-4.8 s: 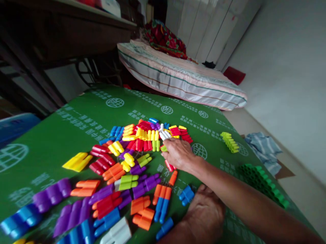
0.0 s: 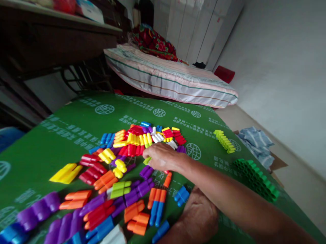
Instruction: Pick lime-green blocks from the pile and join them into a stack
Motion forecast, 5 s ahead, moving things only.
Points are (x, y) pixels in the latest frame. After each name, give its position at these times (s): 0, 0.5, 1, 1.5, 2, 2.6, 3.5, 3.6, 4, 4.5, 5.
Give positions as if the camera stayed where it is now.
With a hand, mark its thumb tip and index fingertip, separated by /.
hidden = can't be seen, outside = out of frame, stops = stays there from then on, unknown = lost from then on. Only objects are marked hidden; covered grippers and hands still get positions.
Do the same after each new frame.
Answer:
lime-green block: (147, 161) (146, 162) (147, 157) (174, 167) (206, 166) (217, 176) (204, 165) (202, 168) (220, 140) (222, 133) (222, 133)
purple block: (147, 172) (148, 174) (146, 173) (172, 183) (200, 181) (216, 192) (189, 164) (187, 162) (192, 157) (198, 163) (198, 163)
right hand: (151, 163)/(148, 165) (147, 164)/(146, 165) (143, 163)/(141, 160) (173, 170)/(169, 170) (206, 172)/(203, 167) (218, 182)/(217, 174) (204, 165)/(199, 164) (205, 171)/(199, 168) (219, 145)/(217, 139) (220, 135)/(221, 131) (220, 136)/(220, 132)

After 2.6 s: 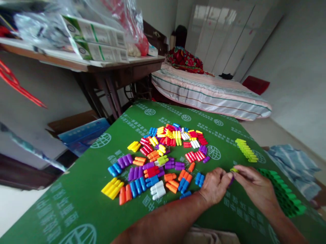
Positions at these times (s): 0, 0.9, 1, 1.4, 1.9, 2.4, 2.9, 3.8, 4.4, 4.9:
lime-green block: (234, 170) (223, 162) (221, 164) (241, 145) (245, 140) (245, 141) (245, 141) hidden hidden hidden
purple block: (231, 181) (210, 155) (209, 154) (213, 152) (217, 157) stops
left hand: (231, 174)/(228, 182) (212, 154)/(211, 158) (212, 154)/(210, 157) (217, 162)/(212, 158) (224, 175)/(222, 168) (222, 174)/(221, 167) (223, 173)/(222, 167) (226, 184)/(226, 172) (227, 185)/(228, 170) (232, 177)/(229, 171)
right hand: (234, 173)/(234, 169) (223, 162)/(219, 161) (223, 167)/(218, 164) (239, 149)/(239, 144) (243, 142)/(244, 138) (243, 143)/(244, 139) (242, 143)/(244, 140) (190, 145)/(188, 146) (185, 147)/(181, 147) (176, 149)/(181, 148)

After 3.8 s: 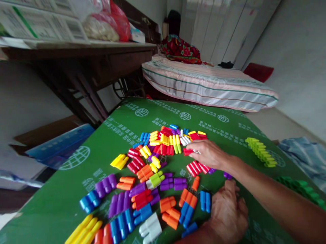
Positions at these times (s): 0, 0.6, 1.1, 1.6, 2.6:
lime-green block: (177, 148) (177, 148) (177, 154) (181, 156) (265, 147)
left hand: (244, 206)/(241, 188) (247, 210)/(244, 186) (251, 197)/(246, 186) (245, 192)/(242, 185) (239, 197)/(238, 182)
right hand: (192, 154)/(190, 155) (186, 155)/(181, 155) (174, 160)/(181, 157) (184, 161)/(180, 158) (264, 149)/(264, 139)

